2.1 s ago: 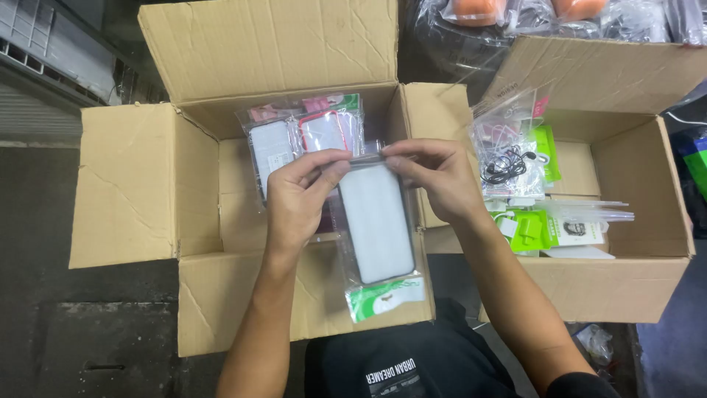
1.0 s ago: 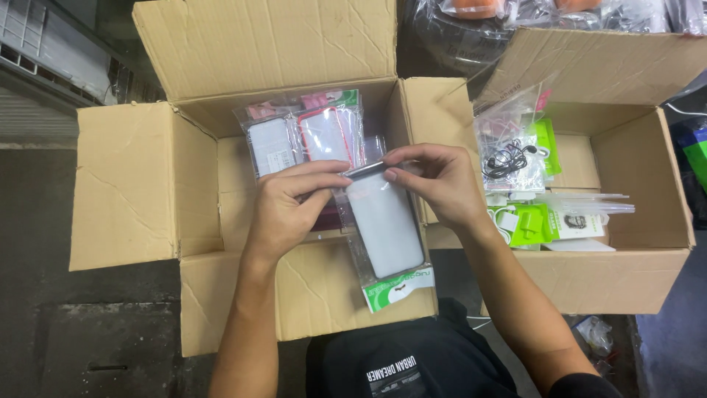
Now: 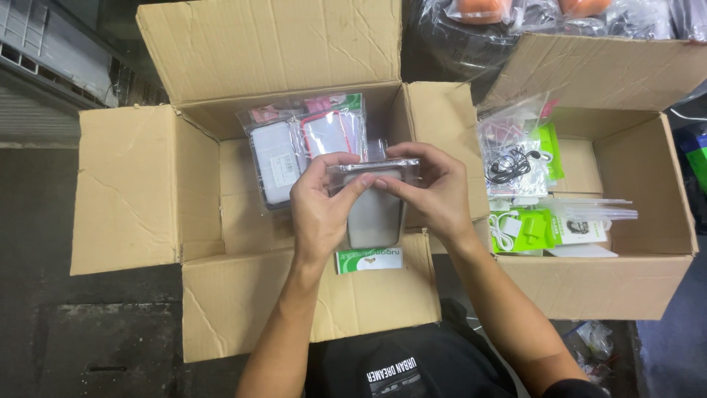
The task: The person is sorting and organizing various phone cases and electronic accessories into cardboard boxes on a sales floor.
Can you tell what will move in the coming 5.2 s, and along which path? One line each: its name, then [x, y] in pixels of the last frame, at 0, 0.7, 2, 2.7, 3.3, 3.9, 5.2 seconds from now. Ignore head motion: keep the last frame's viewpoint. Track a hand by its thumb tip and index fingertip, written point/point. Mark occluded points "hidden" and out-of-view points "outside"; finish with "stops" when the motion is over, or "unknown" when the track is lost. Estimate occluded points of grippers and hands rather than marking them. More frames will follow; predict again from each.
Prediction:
black-rimmed phone case in green-topped bag: [373, 214] [374, 213] [376, 206] [357, 195] [314, 134] [265, 155] [284, 157]
left hand: [368, 177]/[357, 159] [370, 176]/[346, 141] [359, 171]/[349, 156] [345, 164]/[316, 131] [329, 175]/[323, 162] [252, 174]/[247, 163] [345, 228]/[346, 229]
right hand: [383, 181]/[391, 152] [389, 176]/[393, 149] [399, 169]/[401, 149] [392, 174]/[390, 153] [356, 193]/[358, 160] [332, 206]/[306, 173] [366, 185]/[353, 140]

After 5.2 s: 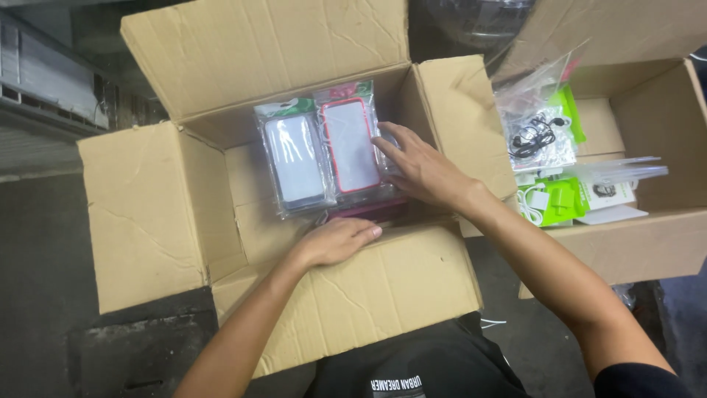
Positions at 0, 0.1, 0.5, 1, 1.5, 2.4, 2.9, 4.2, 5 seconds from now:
white rectangular insert sheet: [612, 216] [612, 216] [612, 216] [612, 216] hidden hidden hidden [662, 181] [524, 182]
left hand: [375, 228]/[373, 227] [383, 231]/[380, 234] [425, 227]/[418, 226] [548, 224]/[543, 213] [617, 228]/[609, 214] [656, 221]/[644, 208] [658, 221]/[648, 212] [662, 192]/[648, 178] [563, 192]/[540, 165]
right hand: [391, 180]/[373, 136] [403, 175]/[390, 137] [477, 158]/[476, 137] [575, 206]/[568, 206] [616, 231]/[600, 226] [634, 225]/[618, 220] [635, 222]/[620, 218] outside/[706, 161] [569, 210]/[545, 199]

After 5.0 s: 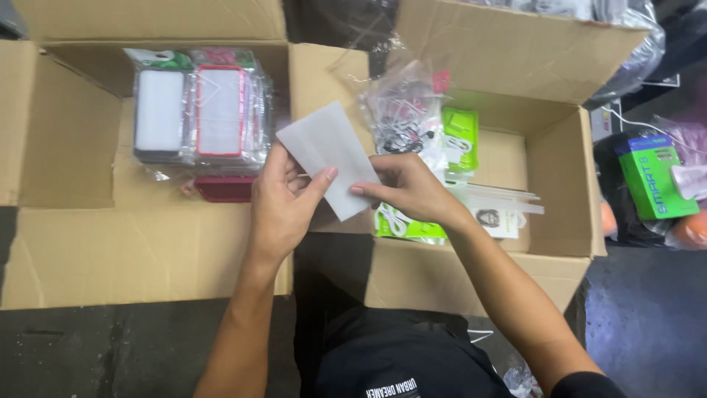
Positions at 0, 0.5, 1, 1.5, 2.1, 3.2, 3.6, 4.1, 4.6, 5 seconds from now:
white rectangular insert sheet: [330, 159] [153, 130] [101, 132] [95, 129] [131, 139] [197, 143] [195, 148] [208, 133] [168, 99] [216, 103]
maroon phone case: [225, 189] [225, 189] [248, 188] [221, 153] [213, 120] [201, 142] [197, 147] [208, 132] [169, 100] [216, 103]
clear plastic bag with orange label: hidden hidden hidden [204, 135] [226, 90] [224, 96] [230, 108] [246, 103] [237, 117] [241, 113]
left hand: [326, 165]/[313, 137] [154, 150]/[158, 127] [112, 150]/[118, 142] [106, 148]/[114, 133] [145, 154]/[85, 94] [179, 148]/[145, 110] [165, 138]/[131, 103] [175, 131]/[153, 108] [161, 118]/[164, 112] [200, 112]/[193, 95]
right hand: [356, 191]/[348, 179] [268, 203]/[261, 176] [283, 189]/[288, 181] [259, 149]/[259, 140] [246, 155]/[248, 150] [248, 164]/[247, 157] [253, 169]/[252, 160] [258, 160]/[261, 151] [275, 138]/[265, 139] [272, 138]/[263, 137]

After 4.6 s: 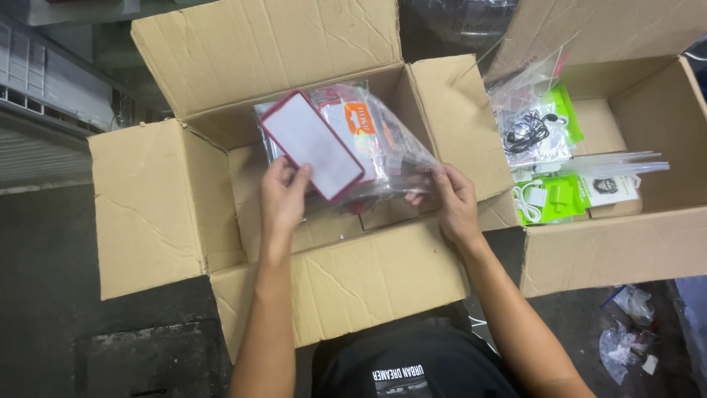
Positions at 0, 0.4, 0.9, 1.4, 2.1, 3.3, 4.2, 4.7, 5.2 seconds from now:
white rectangular insert sheet: [313, 145] [344, 140] [346, 135] [360, 134] stops
maroon phone case: [312, 145] [344, 140] [346, 134] [360, 134] stops
clear plastic bag with orange label: [389, 153] [394, 148] [397, 138] [402, 136] [420, 157] [447, 157] [463, 163] [468, 163] [469, 164]
left hand: [310, 164]/[308, 157] [334, 152]/[320, 136] [333, 142]/[317, 123] [406, 182]/[387, 161] [397, 168]/[379, 152] [405, 178]/[405, 173] [436, 190]/[408, 152] [437, 179]/[417, 157] [423, 171]/[414, 161]
right hand: [439, 169]/[419, 171] [435, 169]/[416, 169] [435, 165]/[416, 167] [440, 165]/[422, 166] [455, 151]/[426, 154] [458, 165]/[495, 99] [436, 191]/[439, 129] [433, 189]/[438, 130] [433, 201]/[455, 119]

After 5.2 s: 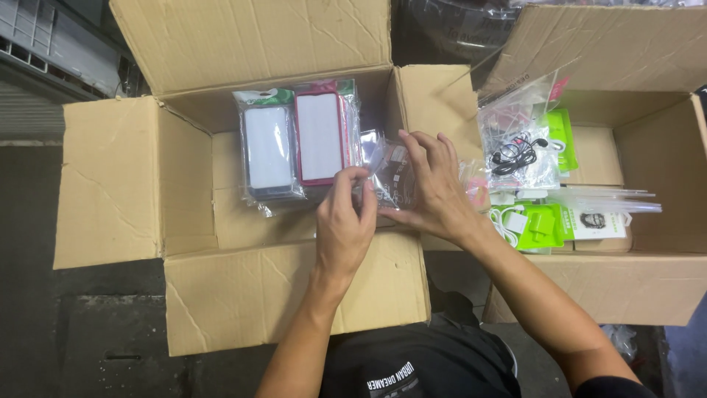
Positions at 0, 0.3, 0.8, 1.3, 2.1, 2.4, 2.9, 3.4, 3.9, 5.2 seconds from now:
clear plastic bag with orange label: [418, 180] [413, 189] [405, 180] [409, 176] [408, 177] [410, 167] [408, 168] [409, 170] stops
left hand: [369, 182]/[361, 170] [357, 180]/[360, 179] [340, 182]/[344, 171] [332, 187]/[331, 166] [350, 178]/[329, 153] [379, 194]/[364, 175] [367, 196]/[371, 189] [361, 179]/[349, 162] [363, 171]/[366, 161] [349, 172]/[321, 141]
right hand: [383, 212]/[405, 132] [380, 227]/[393, 139] [393, 212]/[390, 139] [404, 200]/[395, 138] [399, 200]/[392, 142] [396, 195]/[398, 131] [404, 196]/[401, 134] [398, 196]/[399, 136] [393, 201]/[395, 138] [413, 198]/[407, 133]

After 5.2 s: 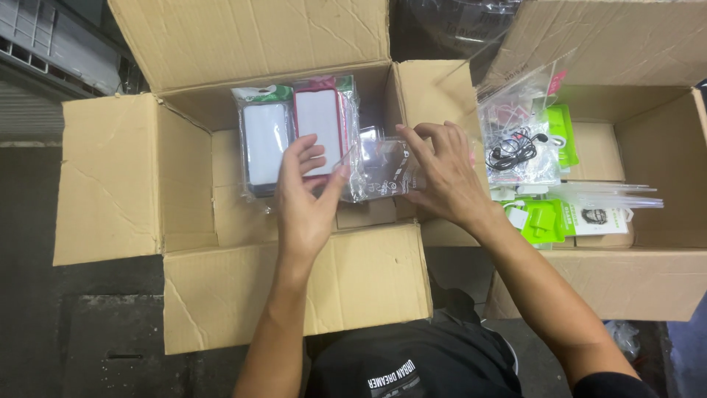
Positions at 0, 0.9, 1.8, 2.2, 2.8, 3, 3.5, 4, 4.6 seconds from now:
white rectangular insert sheet: [317, 128] [317, 128] [314, 132] [296, 136] [307, 173] [311, 180] [316, 192] [322, 191] [337, 188]
maroon phone case: [317, 129] [317, 129] [317, 135] [293, 140] [303, 175] [308, 181] [312, 194] [319, 192] [334, 187]
left hand: [342, 167]/[314, 137] [347, 190]/[342, 161] [310, 165]/[290, 156] [272, 155]/[264, 144] [269, 182]/[261, 159] [276, 182]/[271, 162] [282, 188]/[274, 167] [285, 173]/[275, 154] [296, 166]/[285, 138]
right hand: [408, 193]/[400, 127] [396, 201]/[397, 131] [400, 195]/[412, 126] [403, 196]/[411, 126] [408, 190]/[414, 125] [409, 191]/[413, 126] [415, 192]/[408, 129] [397, 210]/[385, 147] [381, 215]/[377, 147]

